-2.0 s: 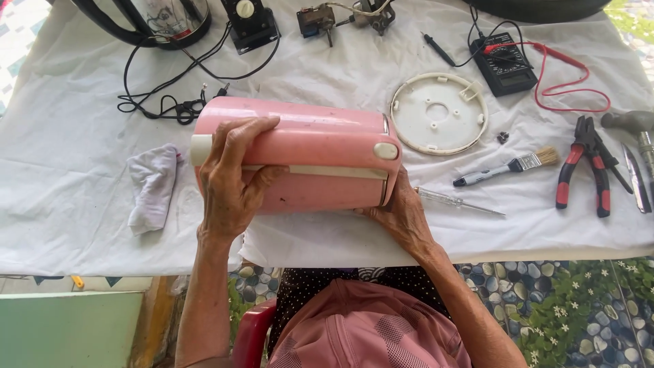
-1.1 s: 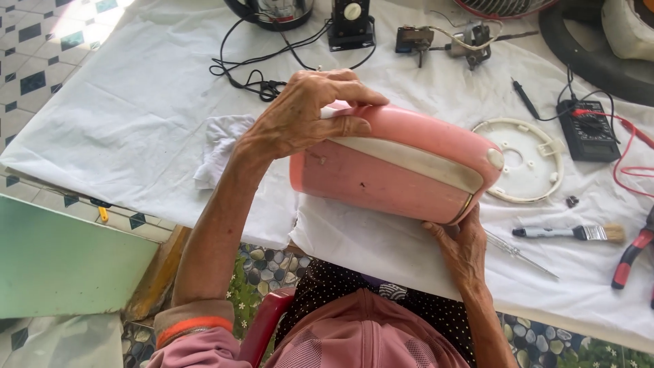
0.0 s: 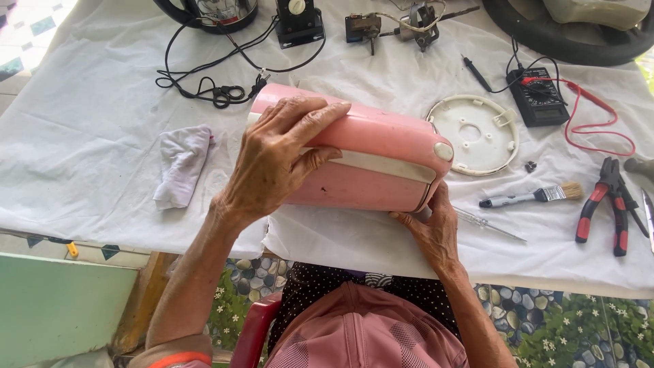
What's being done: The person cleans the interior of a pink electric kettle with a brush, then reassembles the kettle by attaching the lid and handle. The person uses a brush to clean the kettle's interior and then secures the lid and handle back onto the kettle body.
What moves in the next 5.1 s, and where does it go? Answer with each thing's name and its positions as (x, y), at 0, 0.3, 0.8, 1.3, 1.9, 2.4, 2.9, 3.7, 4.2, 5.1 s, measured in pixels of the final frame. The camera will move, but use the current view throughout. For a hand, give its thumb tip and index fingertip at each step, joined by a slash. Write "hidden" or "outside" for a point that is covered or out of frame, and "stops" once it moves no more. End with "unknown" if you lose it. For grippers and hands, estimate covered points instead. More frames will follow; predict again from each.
pink electric kettle: (345, 151) (344, 153) (343, 152) (350, 153) (383, 158) (390, 126) (373, 143) (322, 167) (305, 164) (312, 169)
left hand: (339, 149)/(338, 100) (336, 198)/(340, 183) (364, 201)/(367, 171) (327, 162)/(356, 146) (370, 151)/(391, 134) (324, 200)/(354, 170) (314, 166)/(314, 140) (255, 198)/(250, 179) (237, 203)/(217, 192) (247, 218)/(219, 205)
right hand: (394, 211)/(427, 177) (393, 214)/(434, 176) (392, 214)/(437, 173) (411, 220)/(446, 161) (419, 215)/(418, 177) (454, 197)/(440, 138) (430, 223)/(423, 172) (386, 224)/(382, 202) (384, 224)/(377, 212) (388, 221)/(381, 206)

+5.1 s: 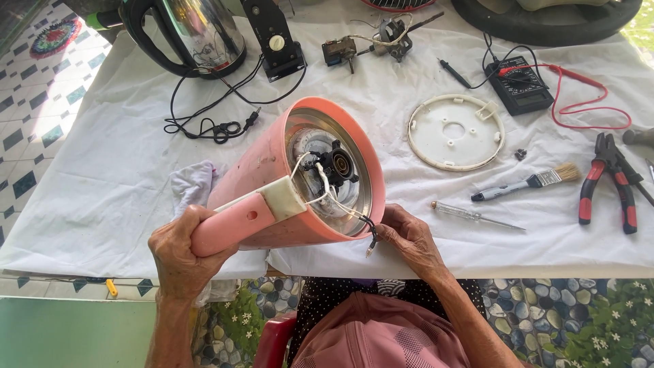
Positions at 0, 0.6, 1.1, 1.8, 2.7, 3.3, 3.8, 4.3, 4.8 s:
pink electric kettle: (296, 182) (296, 187) (287, 185) (286, 185) (291, 203) (299, 193) (326, 163) (335, 149) (334, 151)
left hand: (242, 233)/(215, 225) (227, 238)/(201, 226) (207, 228)/(184, 219) (226, 226)/(205, 215) (273, 240)/(256, 242) (287, 227)/(274, 233) (317, 156)/(312, 149) (326, 120)/(313, 106) (320, 121)/(313, 104)
right hand: (378, 222)/(371, 209) (375, 227)/(369, 214) (375, 227)/(369, 213) (377, 227)/(371, 213) (386, 230)/(389, 205) (389, 213)/(396, 182) (389, 211)/(399, 208) (402, 207)/(419, 180) (409, 206)/(421, 185)

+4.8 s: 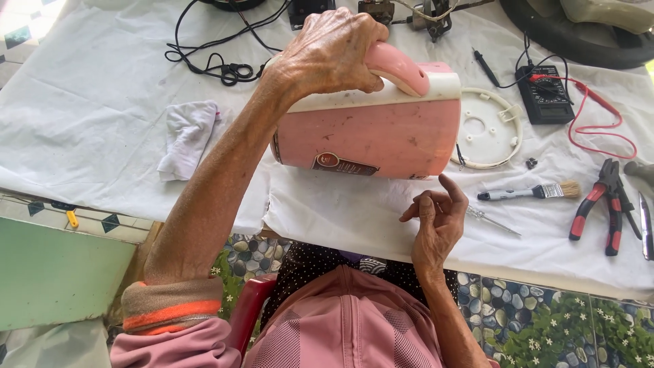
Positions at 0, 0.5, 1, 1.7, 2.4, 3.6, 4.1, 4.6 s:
left hand: (360, 87)/(357, 66) (368, 88)/(355, 69) (372, 95)/(353, 73) (373, 94)/(359, 67) (374, 88)/(357, 65) (403, 91)/(355, 62) (365, 139)/(321, 99) (361, 122)/(330, 89)
right hand: (425, 196)/(441, 177) (466, 137)/(481, 115) (448, 124)/(456, 96) (442, 98)/(436, 80) (453, 120)/(458, 90) (495, 129)/(501, 103) (579, 176)/(581, 171) (552, 171)/(552, 168)

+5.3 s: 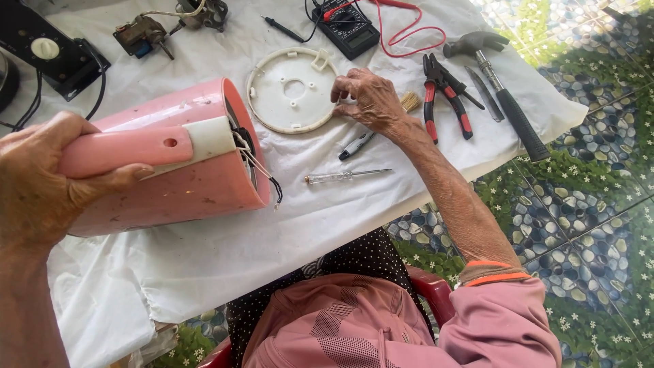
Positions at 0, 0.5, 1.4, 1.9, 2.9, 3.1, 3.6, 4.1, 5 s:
pink electric kettle: (163, 158) (165, 160) (164, 162) (164, 162) (164, 160) (162, 159) (145, 158) (124, 178) (143, 178)
small paintbrush: (366, 137) (366, 137) (376, 124) (407, 143) (397, 136) stops
small dark screw: hidden hidden hidden hidden (370, 93) (369, 95) (319, 94) (250, 121) hidden
left hand: (149, 171)/(92, 152) (144, 168)/(97, 148) (145, 168)/(98, 146) (147, 167)/(101, 148) (145, 170)/(94, 149) (147, 168)/(93, 145) (158, 164)/(82, 152) (162, 193)/(88, 184) (167, 211)/(99, 197)
right hand: (335, 113)/(335, 100) (370, 86)/(365, 84) (384, 117)/(376, 117) (398, 110)/(389, 106) (378, 93)/(371, 88) (369, 96)/(371, 91) (320, 98)/(323, 92) (253, 123)/(252, 116) (371, 95)/(373, 94)

